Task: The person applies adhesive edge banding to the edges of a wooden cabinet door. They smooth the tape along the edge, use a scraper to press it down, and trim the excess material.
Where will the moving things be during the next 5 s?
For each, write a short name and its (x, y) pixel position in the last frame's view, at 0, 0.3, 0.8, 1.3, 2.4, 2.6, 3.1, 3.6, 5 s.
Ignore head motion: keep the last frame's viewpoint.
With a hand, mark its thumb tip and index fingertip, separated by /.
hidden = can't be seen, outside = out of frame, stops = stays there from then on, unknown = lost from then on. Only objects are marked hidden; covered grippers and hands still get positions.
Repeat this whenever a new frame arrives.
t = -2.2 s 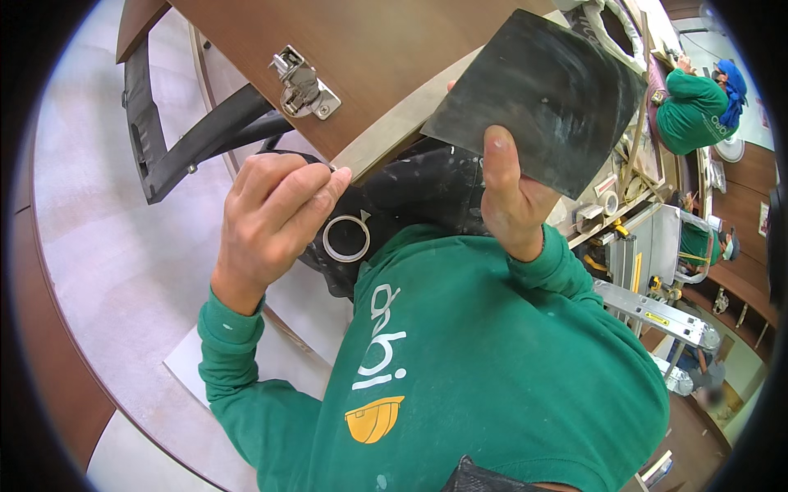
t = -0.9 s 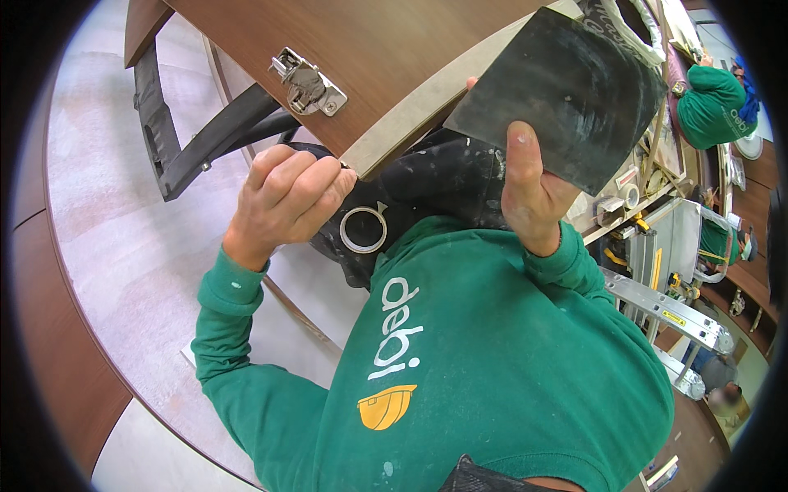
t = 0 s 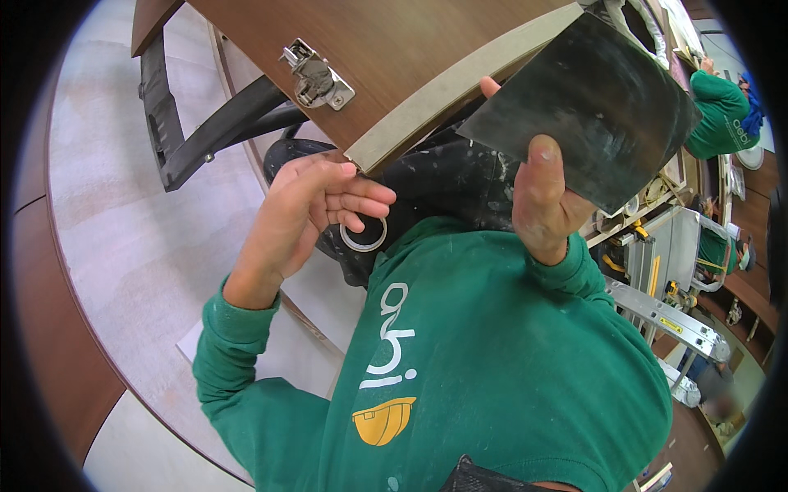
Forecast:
black rectangular scraper: (585, 111) (586, 110) (476, 112) (461, 116) (465, 114) (459, 117) stops
left hand: (344, 159)/(369, 163) (350, 160)/(362, 166) (340, 152)/(365, 145) (333, 127)/(352, 126) (329, 127)/(349, 125) stops
right hand: (527, 146)/(551, 88) (531, 145)/(542, 90) (420, 169)/(416, 145) (404, 175)/(402, 152) (401, 179)/(404, 156) (397, 179)/(397, 158) stops

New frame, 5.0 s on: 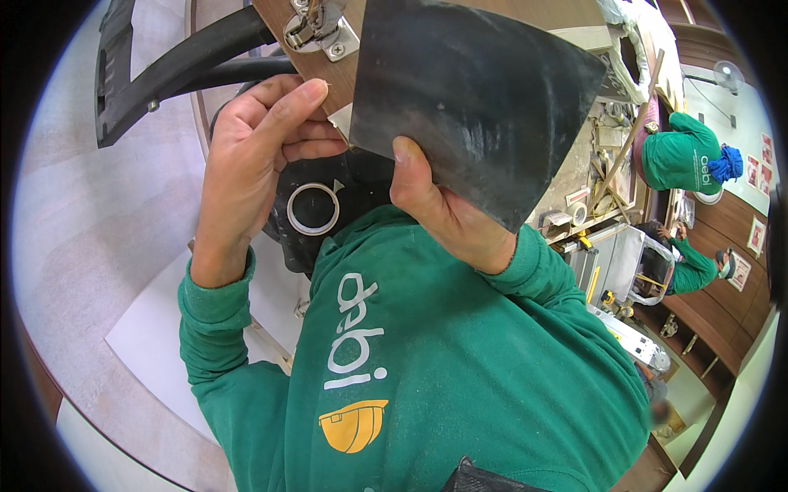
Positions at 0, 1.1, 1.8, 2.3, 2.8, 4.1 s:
black rectangular scraper: (473, 105) (578, 102) (575, 105) (572, 106) (518, 90) (468, 84)
left hand: (310, 82)/(332, 91) (311, 159)/(314, 147) (310, 146)/(305, 140) (337, 166)/(344, 153) (272, 86)/(298, 96) (304, 61)/(336, 75)
right hand: (388, 161)/(394, 139) (517, 131)/(531, 76) (515, 130)/(533, 81) (509, 131)/(536, 78) (430, 142)/(430, 109) (372, 138)/(381, 112)

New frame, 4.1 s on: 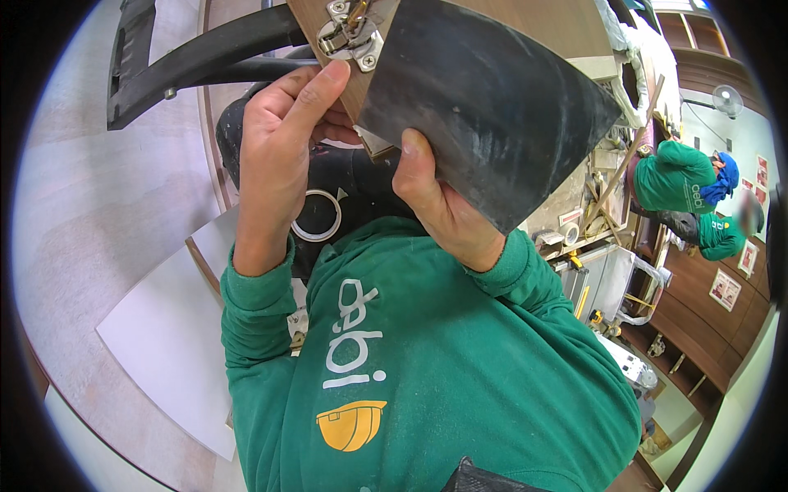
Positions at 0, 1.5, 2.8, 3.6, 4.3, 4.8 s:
black rectangular scraper: (485, 106) (486, 110) (570, 101) (570, 100) (576, 111) (509, 198)
left hand: (332, 67)/(358, 85) (329, 66)/(355, 80) (346, 152)/(335, 117) (327, 121)/(327, 117) (301, 92)/(302, 84) (290, 130)/(291, 129)
right hand: (390, 150)/(401, 126) (389, 150)/(397, 129) (511, 115)/(520, 79) (506, 112)/(507, 101) (520, 127)/(527, 94) (515, 221)/(518, 224)

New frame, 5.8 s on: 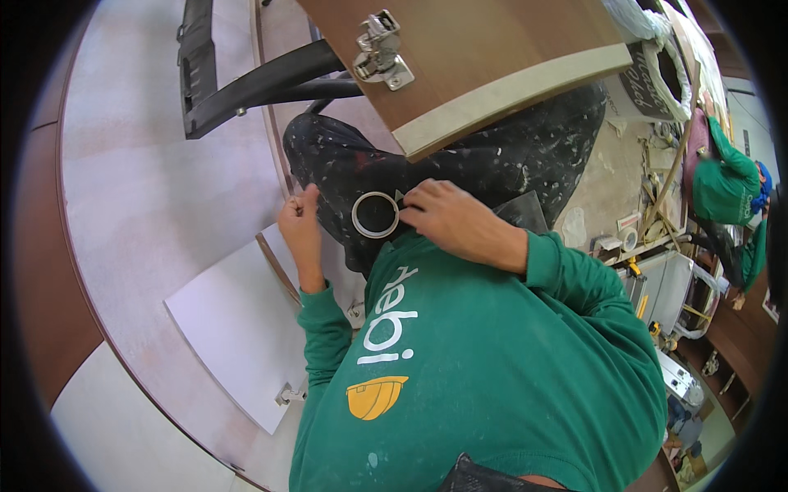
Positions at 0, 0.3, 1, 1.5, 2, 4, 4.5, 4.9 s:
roll of beige masking tape: (376, 215) (375, 219) (282, 221) (242, 151) (212, 162) hidden hidden hidden
left hand: (318, 190)/(315, 195) (355, 210)/(347, 210) (314, 243)/(309, 216) (298, 168)/(308, 142) (259, 177)/(278, 151) (383, 127)/(394, 129) (385, 124)/(397, 128) (390, 123)/(399, 120)
right hand: (422, 228)/(417, 216) (400, 234)/(400, 226) (312, 278)/(236, 230) (191, 156)/(211, 74) (105, 155)/(107, 118) unknown

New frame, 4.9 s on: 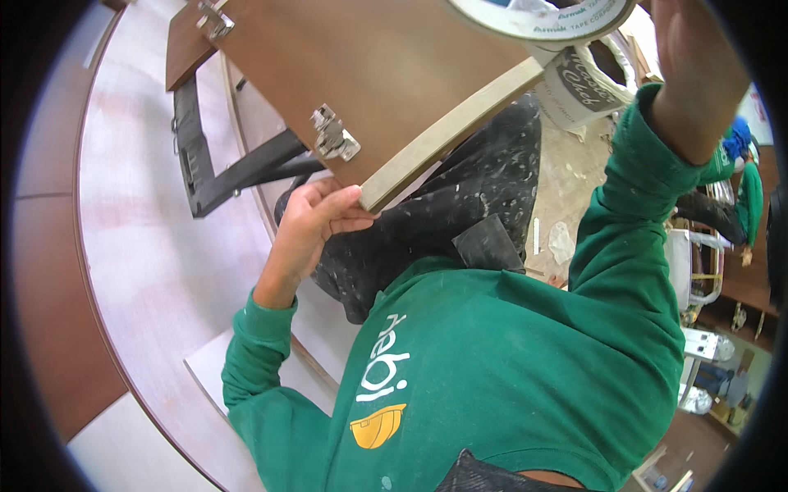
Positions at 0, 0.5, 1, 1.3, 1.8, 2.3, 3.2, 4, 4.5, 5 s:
roll of beige masking tape: hidden (570, 8) (492, 17) (258, 119) (168, 234) (225, 215) (401, 295) (389, 267) (399, 267) (403, 262)
left hand: (350, 191)/(360, 186) (302, 192)/(299, 189) (284, 259)/(285, 255) (241, 257)/(211, 236) (245, 233)/(199, 208) (238, 230)/(246, 218) (370, 264)/(393, 247) (342, 230)/(386, 215) (360, 222)/(404, 215) (366, 221)/(406, 211)

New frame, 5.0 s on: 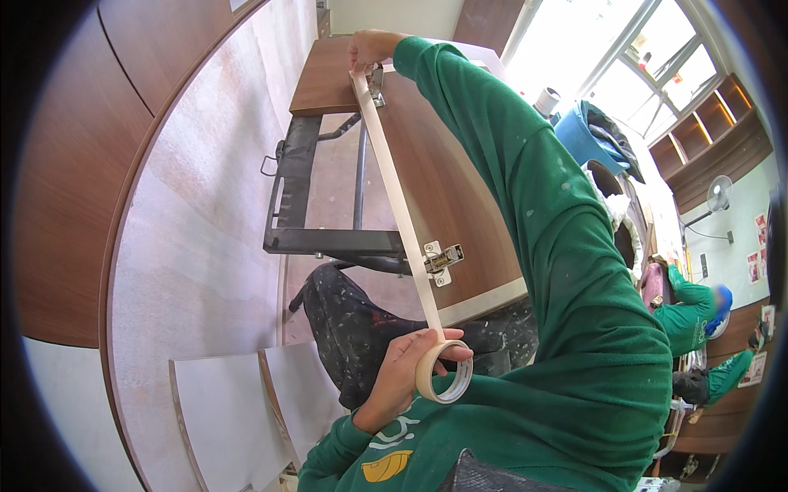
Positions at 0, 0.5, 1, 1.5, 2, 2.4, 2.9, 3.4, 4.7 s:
roll of beige masking tape: (445, 371) (448, 372) (450, 372) (454, 369) (458, 366) stops
right hand: (354, 76)/(355, 69) (352, 77)/(354, 70) (352, 78)/(353, 70) (352, 78)/(354, 68) (351, 73)/(356, 64) (355, 44)/(368, 40) (390, 134)/(412, 145) (384, 148)/(400, 150) (381, 148)/(397, 149)

